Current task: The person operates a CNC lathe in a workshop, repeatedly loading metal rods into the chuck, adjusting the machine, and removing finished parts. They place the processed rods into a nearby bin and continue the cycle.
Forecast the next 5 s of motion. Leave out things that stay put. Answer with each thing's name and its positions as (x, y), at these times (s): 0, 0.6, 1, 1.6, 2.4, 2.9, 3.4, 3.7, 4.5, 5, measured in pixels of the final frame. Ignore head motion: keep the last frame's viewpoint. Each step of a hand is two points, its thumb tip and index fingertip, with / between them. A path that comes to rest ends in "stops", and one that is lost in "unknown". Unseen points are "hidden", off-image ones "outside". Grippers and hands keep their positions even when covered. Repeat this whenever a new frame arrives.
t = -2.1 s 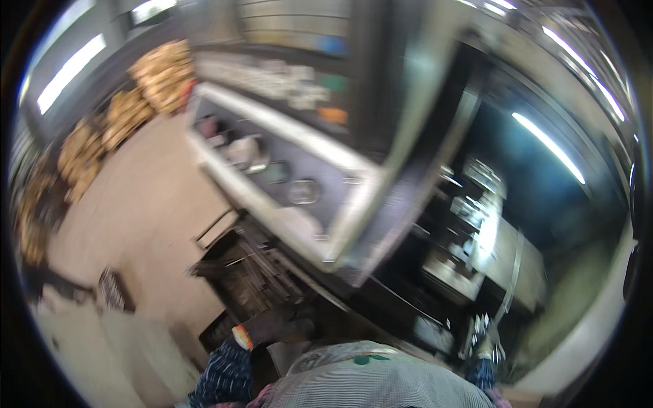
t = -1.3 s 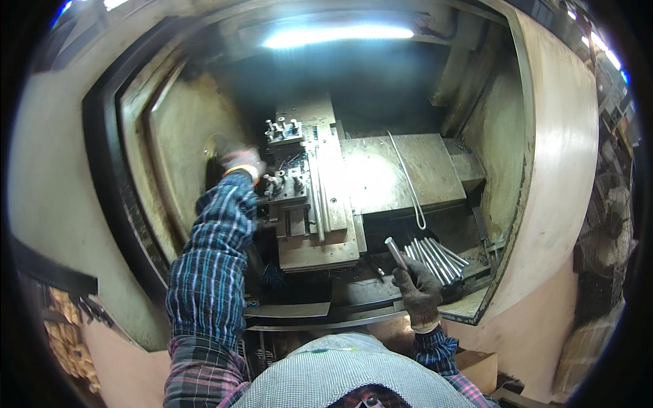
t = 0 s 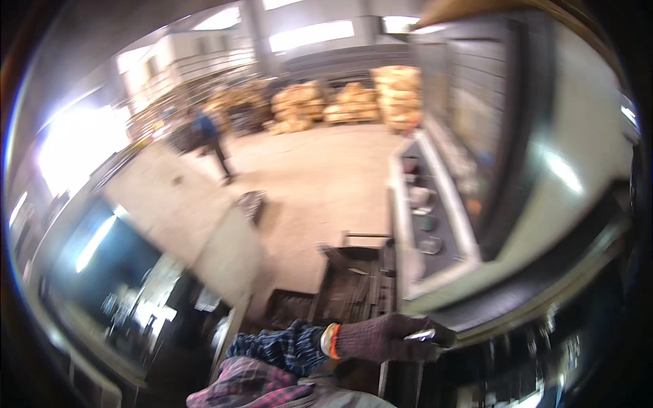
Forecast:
steel rod: (420, 335) (423, 236) (416, 240) (447, 252) (287, 309) (220, 292) (197, 306) (198, 304) (188, 306) (109, 314)
steel rod: hidden hidden hidden hidden (101, 341) (101, 341) (101, 341) (107, 365) (124, 314) (130, 315)
left hand: (425, 354)/(448, 337) (425, 246)/(428, 216) (429, 241)/(420, 216) (443, 268)/(442, 235) (166, 196)/(163, 185) (166, 293)/(152, 271) (109, 311)/(103, 318) (119, 357)/(113, 361) (132, 308)/(132, 307) unknown
right hand: (542, 325)/(547, 323) (535, 319)/(540, 312) (534, 320)/(541, 309) (515, 349)/(534, 329) (262, 328)/(261, 325) (204, 309)/(208, 313) (192, 315)/(199, 319) (193, 318)/(199, 322) (189, 316)/(195, 318) (132, 314)/(135, 312)

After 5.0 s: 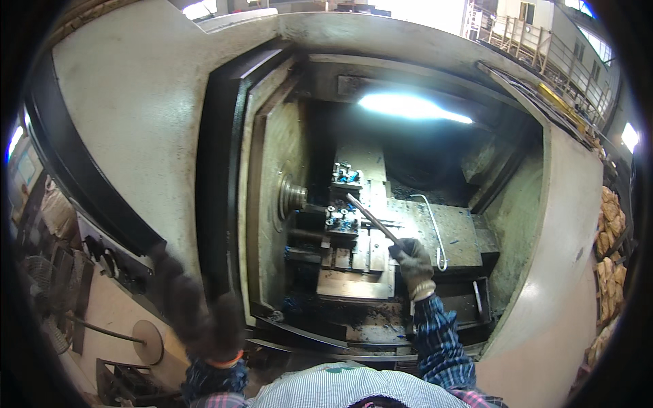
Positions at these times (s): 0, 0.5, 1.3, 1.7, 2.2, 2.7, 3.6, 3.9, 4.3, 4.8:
steel rod: (373, 220) (326, 200) (311, 199) (308, 198) (314, 198) (335, 198) hidden hidden hidden hidden
left hand: (224, 303)/(184, 266) (124, 288)/(108, 276) (123, 291)/(106, 279) (127, 283)/(112, 269) (140, 283)/(119, 276) (142, 273)/(120, 265) (526, 293)/(545, 263) (534, 307)/(550, 294) (542, 305)/(550, 290) (543, 303)/(551, 287)
right hand: (392, 248)/(396, 245) (350, 210)/(357, 205) (310, 206)/(320, 205) (309, 215)/(310, 200) (308, 202)/(316, 193) (416, 240)/(424, 237) (400, 391)/(410, 383) outside outside outside

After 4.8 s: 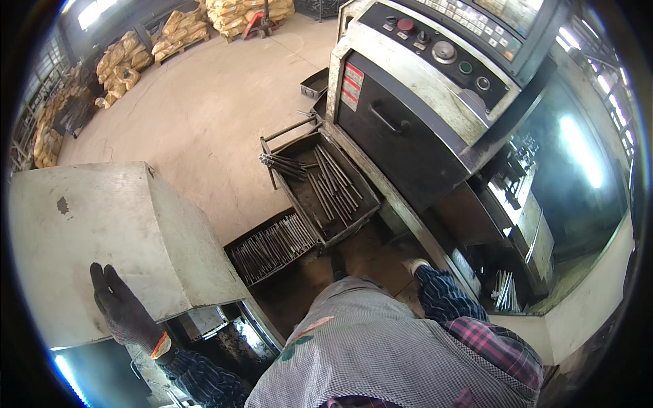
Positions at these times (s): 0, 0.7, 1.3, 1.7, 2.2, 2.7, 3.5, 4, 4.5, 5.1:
steel rod: hidden hidden hidden hidden hidden (342, 190) (328, 177) (323, 179) (340, 179) (343, 157)
left hand: (108, 271)/(94, 265) (99, 333)/(84, 326) (101, 335)/(89, 334) (103, 348)/(87, 338) (100, 349)/(85, 341) (98, 351)/(84, 344) (103, 340)/(91, 337) (111, 322)/(98, 311) (113, 307)/(100, 302) (110, 283)/(96, 277)
right hand: (399, 262)/(399, 259) (327, 188)/(335, 179) (331, 192)/(335, 177) (347, 221)/(350, 206) (337, 184)/(345, 172) (335, 189)/(343, 193) (324, 175)/(329, 177) (332, 177)/(333, 178) (351, 186)/(351, 186) (362, 175)/(358, 176)

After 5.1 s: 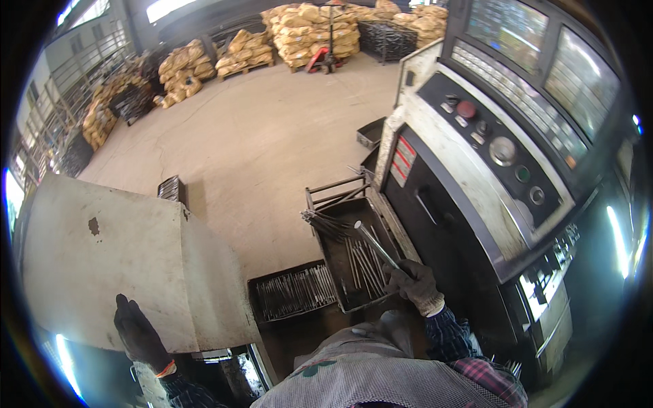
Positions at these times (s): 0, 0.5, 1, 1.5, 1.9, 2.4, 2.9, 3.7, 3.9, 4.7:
steel rod: (379, 248) (425, 328) (489, 332) (549, 313) (536, 323) (542, 304) (536, 295) (538, 308) (537, 307) (531, 310)
left hand: (131, 305)/(118, 296) (262, 283)/(255, 267) (387, 297)/(393, 280) (495, 293)/(504, 277) (535, 262)/(543, 251) (536, 262)/(543, 255) (533, 265)/(542, 257) (568, 313)/(571, 296) (578, 283)/(578, 270) (560, 271)/(558, 268)
right hand: (392, 271)/(389, 268) (440, 353)/(452, 338) (491, 358)/(503, 347) (539, 331)/(532, 331) (529, 339)/(520, 340) (535, 322)/(526, 324) (530, 310)/(523, 311) (531, 320)/(524, 322) (529, 322)/(521, 323) (527, 325)/(518, 326)

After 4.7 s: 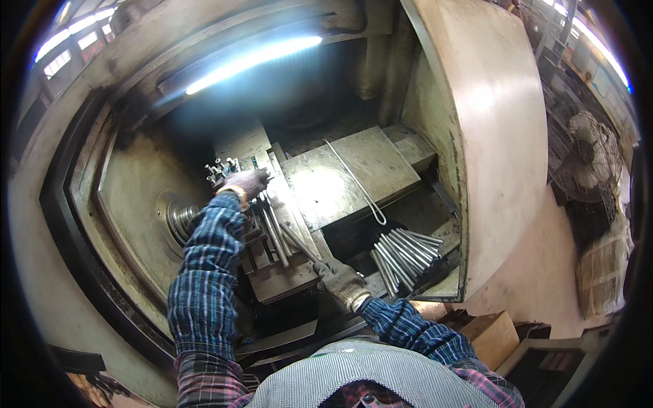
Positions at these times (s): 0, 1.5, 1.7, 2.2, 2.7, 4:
steel rod: (227, 199) outside (136, 406) (114, 383) (156, 389) outside
steel rod: (302, 246) (236, 196) (233, 194) (211, 201) (197, 231) (197, 231)
left hand: (266, 184)/(264, 180) (119, 402)/(111, 390) (118, 395)/(108, 386) (116, 383)/(106, 379) (157, 395)/(142, 386) outside
right hand: (317, 264)/(320, 265) (262, 191)/(261, 186) (255, 188)/(258, 183) (209, 214)/(215, 194) (214, 268)/(195, 252) outside

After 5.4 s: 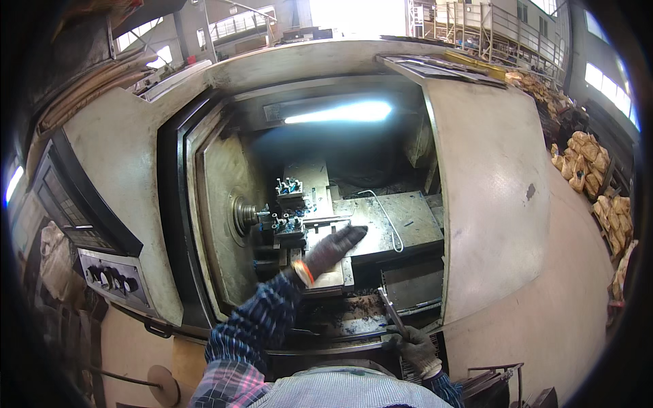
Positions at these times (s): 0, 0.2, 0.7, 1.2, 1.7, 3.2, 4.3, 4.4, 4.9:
steel rod: (393, 314) (405, 314) (403, 324) (404, 328) (405, 322) (332, 220) (296, 211) (293, 209) (269, 214)
steel rod: (262, 213) (262, 213) (274, 211) (333, 212) (341, 203) hidden hidden hidden hidden
left hand: (352, 239)/(362, 231) (295, 205)/(294, 200) (285, 220)/(286, 216) (349, 220)/(355, 216) (356, 214)/(357, 203) (285, 235)/(270, 212) (135, 288)/(119, 282) (136, 285)/(119, 277) (139, 281)/(118, 275)
right hand: (394, 339)/(392, 330) (403, 338)/(401, 332) (397, 345)/(395, 343) (397, 350)/(397, 345) (397, 350)/(398, 340) (344, 238)/(345, 235) (313, 213)/(316, 210) (306, 213)/(311, 212) (266, 228)/(277, 215)

